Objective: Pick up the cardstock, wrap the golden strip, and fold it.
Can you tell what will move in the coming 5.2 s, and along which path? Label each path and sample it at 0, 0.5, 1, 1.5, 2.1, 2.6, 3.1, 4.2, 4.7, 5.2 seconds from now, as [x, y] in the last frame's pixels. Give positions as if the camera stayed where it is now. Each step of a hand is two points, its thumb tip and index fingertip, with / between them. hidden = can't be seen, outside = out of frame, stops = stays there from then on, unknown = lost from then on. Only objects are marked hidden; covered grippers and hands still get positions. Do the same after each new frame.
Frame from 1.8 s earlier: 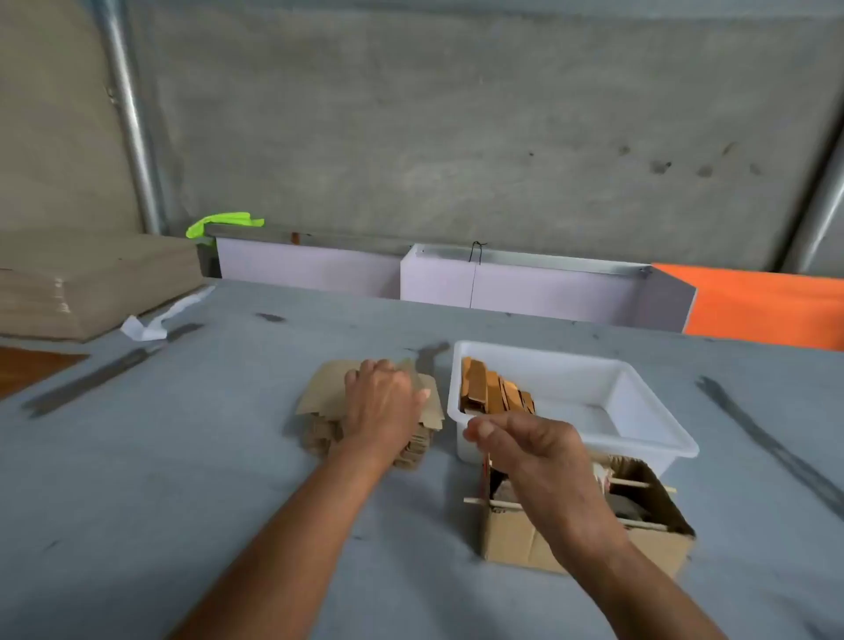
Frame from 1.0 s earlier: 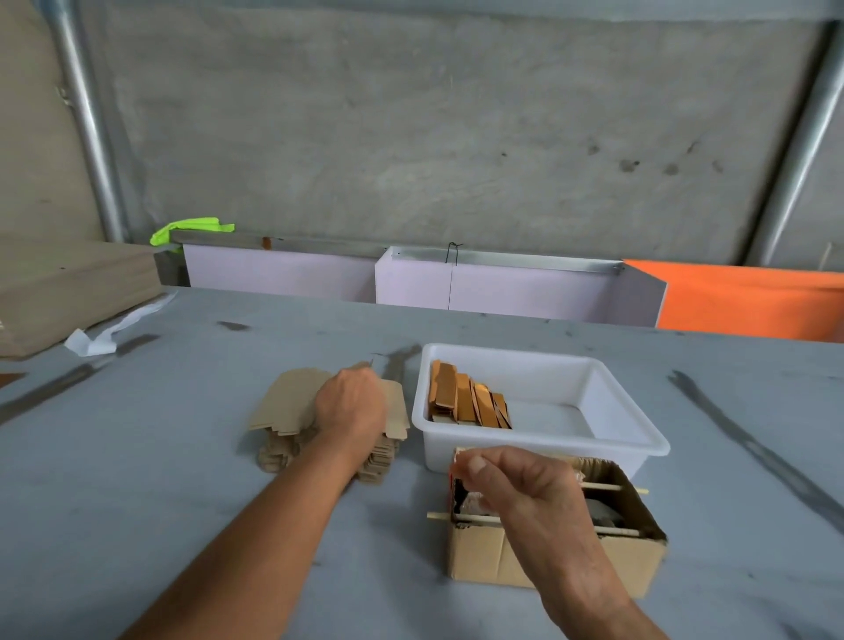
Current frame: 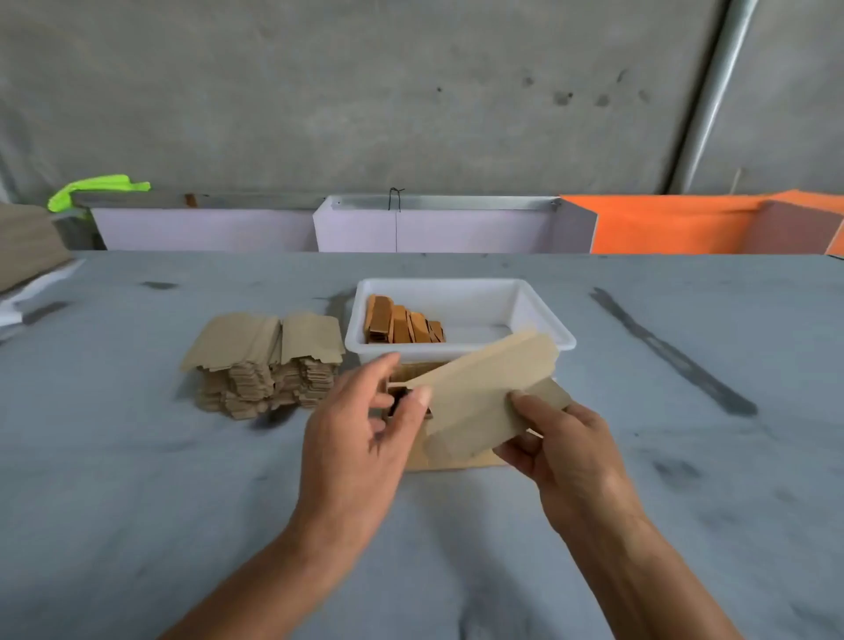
gold foil cardstock box blank with brown backing: [485, 396] [482, 450] [488, 480] [495, 501] [477, 530] [486, 539] [480, 537] [480, 541] [477, 536] [485, 537]
left hand: [431, 379]/[416, 355] [423, 429]/[434, 421] [434, 459]/[443, 455] [458, 530]/[456, 519] [433, 559]/[442, 550] [462, 563]/[463, 563] [445, 548]/[437, 558] [468, 560]/[468, 501] [461, 554]/[471, 482] [477, 545]/[469, 484]
right hand: [507, 398]/[500, 386] [557, 482]/[558, 402] [541, 440]/[542, 404] [532, 490]/[518, 454] [501, 481]/[459, 471] [526, 579]/[507, 580] [513, 557]/[508, 553] [512, 581]/[498, 515] [501, 560]/[495, 516] [501, 559]/[490, 488]

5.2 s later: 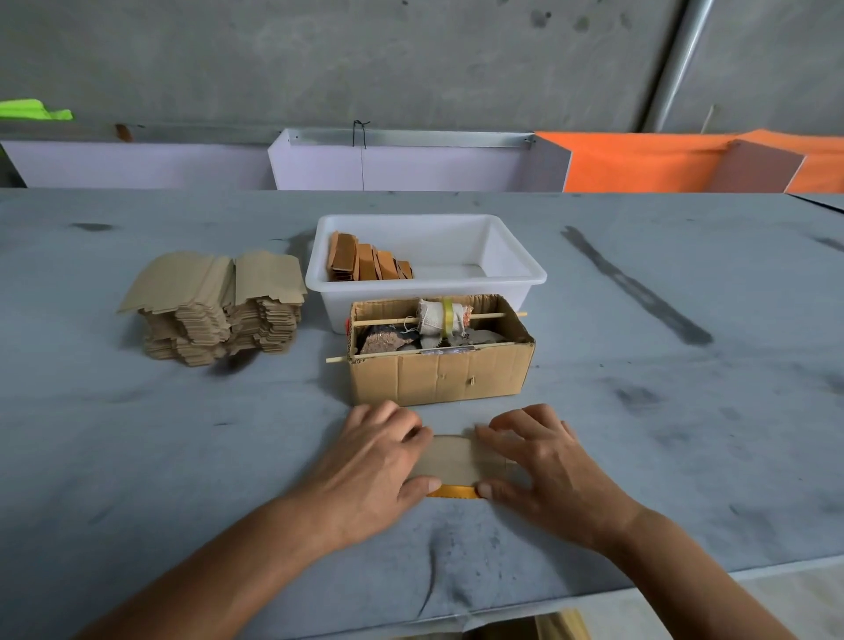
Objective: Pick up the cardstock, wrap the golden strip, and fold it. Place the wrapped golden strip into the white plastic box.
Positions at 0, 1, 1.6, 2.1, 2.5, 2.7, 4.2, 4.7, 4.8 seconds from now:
gold foil cardstock box blank with brown backing: [455, 465] [444, 467] [441, 451] [445, 452] [459, 437] [465, 439] [476, 415] [477, 404] [478, 405]
left hand: [447, 472]/[439, 416] [435, 442]/[433, 441] [417, 435]/[412, 424] [428, 441]/[423, 431] [440, 435]/[438, 427] [442, 428]/[443, 420] [442, 414]/[439, 407] [441, 403]/[436, 409] [437, 401]/[423, 417]
right hand: [470, 483]/[460, 419] [476, 486]/[468, 429] [493, 481]/[502, 451] [500, 457]/[490, 443] [506, 443]/[504, 403] [510, 457]/[509, 406] [521, 419]/[526, 432] [516, 415]/[509, 426] [515, 414]/[511, 425]

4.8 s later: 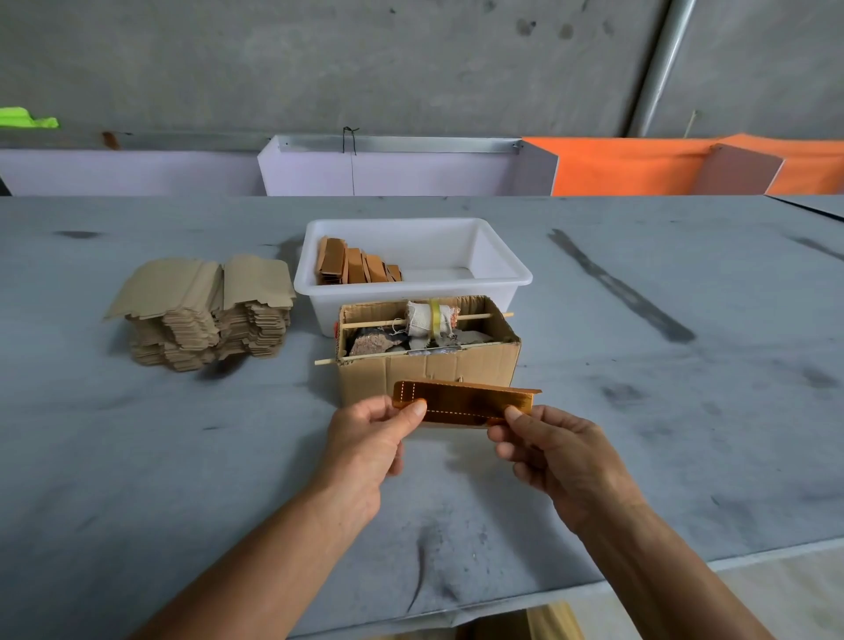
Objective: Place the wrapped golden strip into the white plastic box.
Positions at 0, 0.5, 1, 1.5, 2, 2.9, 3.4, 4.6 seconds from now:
gold foil cardstock box blank with brown backing: [464, 404] [464, 408] [466, 406] [465, 413] [463, 400] [463, 397] [460, 404] [447, 436]
left hand: [424, 401]/[411, 416] [443, 399]/[431, 415] [445, 409]/[436, 415] [438, 423]/[431, 416] [428, 404]/[433, 407] [438, 413]/[429, 417] [431, 422]/[420, 382] [422, 446]/[421, 427]
right hand: [500, 411]/[497, 422] [503, 405]/[499, 422] [495, 408]/[492, 420] [493, 426]/[489, 430] [501, 412]/[499, 428] [507, 410]/[504, 419] [506, 423]/[525, 396] [468, 451]/[476, 433]

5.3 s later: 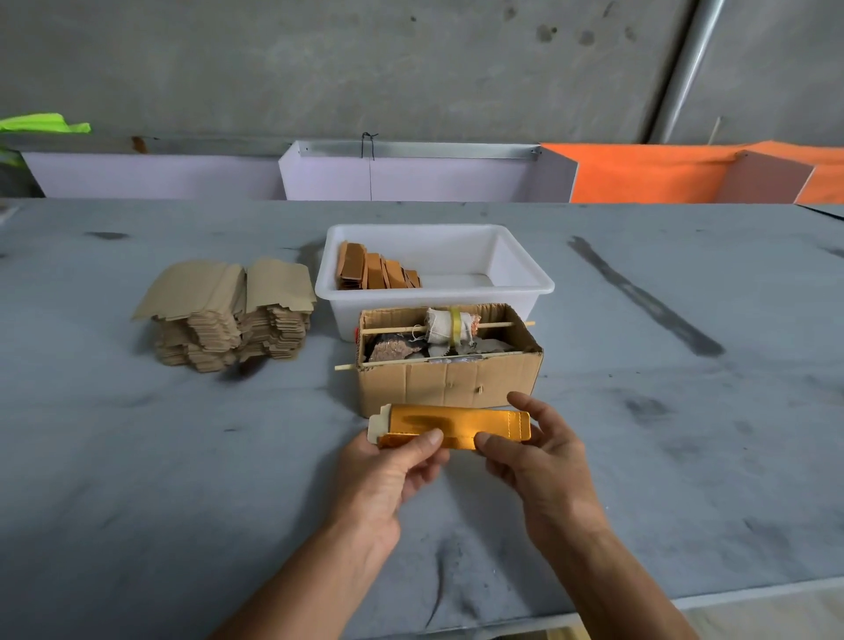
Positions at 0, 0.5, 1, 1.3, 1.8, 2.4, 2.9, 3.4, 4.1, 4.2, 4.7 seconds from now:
gold foil cardstock box blank with brown backing: [451, 426] [448, 414] [439, 413] [439, 414] [438, 413] [453, 408] stops
left hand: [444, 441]/[431, 428] [442, 424]/[426, 414] [435, 425]/[432, 428] [432, 424]/[435, 429] [430, 421]/[430, 427] [443, 419]/[444, 417] [437, 420]/[434, 425] [436, 415]/[440, 418] stops
right hand: [471, 436]/[501, 389] [459, 428]/[472, 414] [462, 425]/[466, 418] [464, 426]/[468, 420] [465, 424]/[468, 419] [499, 415]/[493, 416] [523, 328]/[517, 333] [486, 333]/[496, 342] [459, 343]/[478, 335] [459, 347]/[477, 335] [457, 353]/[474, 346]

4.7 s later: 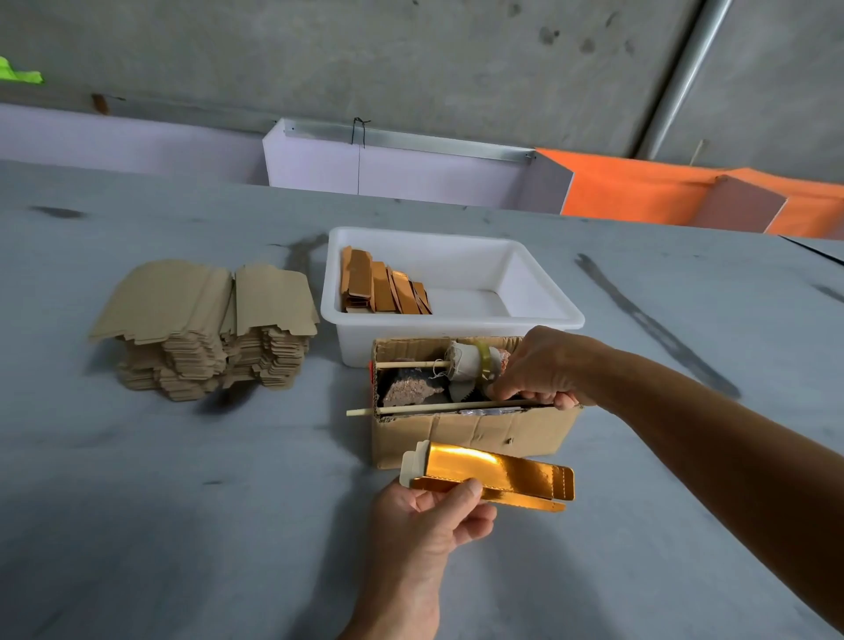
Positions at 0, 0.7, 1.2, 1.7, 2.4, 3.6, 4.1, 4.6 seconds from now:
gold foil cardstock box blank with brown backing: [489, 476] [488, 475] [488, 475] [490, 477] [489, 474] [479, 458] [470, 450] [467, 446]
left hand: [475, 483]/[480, 483] [474, 481]/[477, 480] [475, 485]/[475, 484] [477, 486]/[479, 486] [478, 483]/[478, 477] [468, 470]/[469, 465] [460, 457]/[459, 456] [464, 454]/[450, 456]
right hand: [486, 397]/[507, 392] [495, 392]/[506, 378] [494, 395]/[504, 379] [502, 401]/[507, 392] [506, 393]/[513, 390] [509, 399]/[506, 388] [509, 404]/[509, 402] [513, 420]/[512, 431]

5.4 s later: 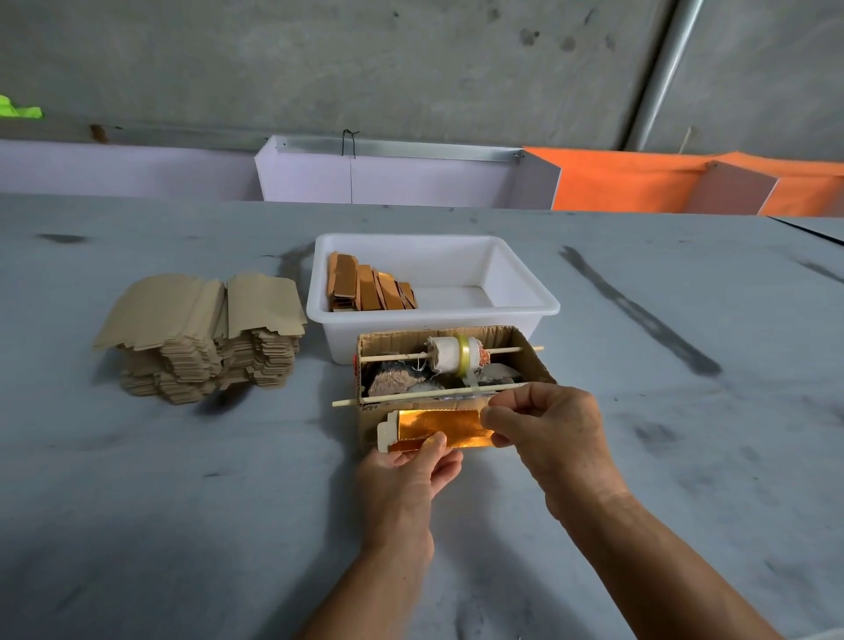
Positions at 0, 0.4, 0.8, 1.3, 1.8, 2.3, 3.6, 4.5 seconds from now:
gold foil cardstock box blank with brown backing: [448, 430] [448, 429] [449, 430] [450, 431] [452, 431] [457, 444] [462, 462] [459, 463]
left hand: [444, 435]/[431, 437] [444, 436]/[430, 440] [445, 437]/[433, 440] [447, 438]/[439, 444] [447, 439]/[443, 444] [449, 453]/[448, 454] [455, 473]/[456, 474] [455, 472]/[457, 479]
right hand: [481, 408]/[483, 415] [480, 412]/[483, 422] [479, 415]/[483, 424] [486, 419]/[487, 428] [486, 426]/[488, 433] [485, 461]/[491, 465] [466, 494]/[463, 470] [460, 494]/[459, 466]

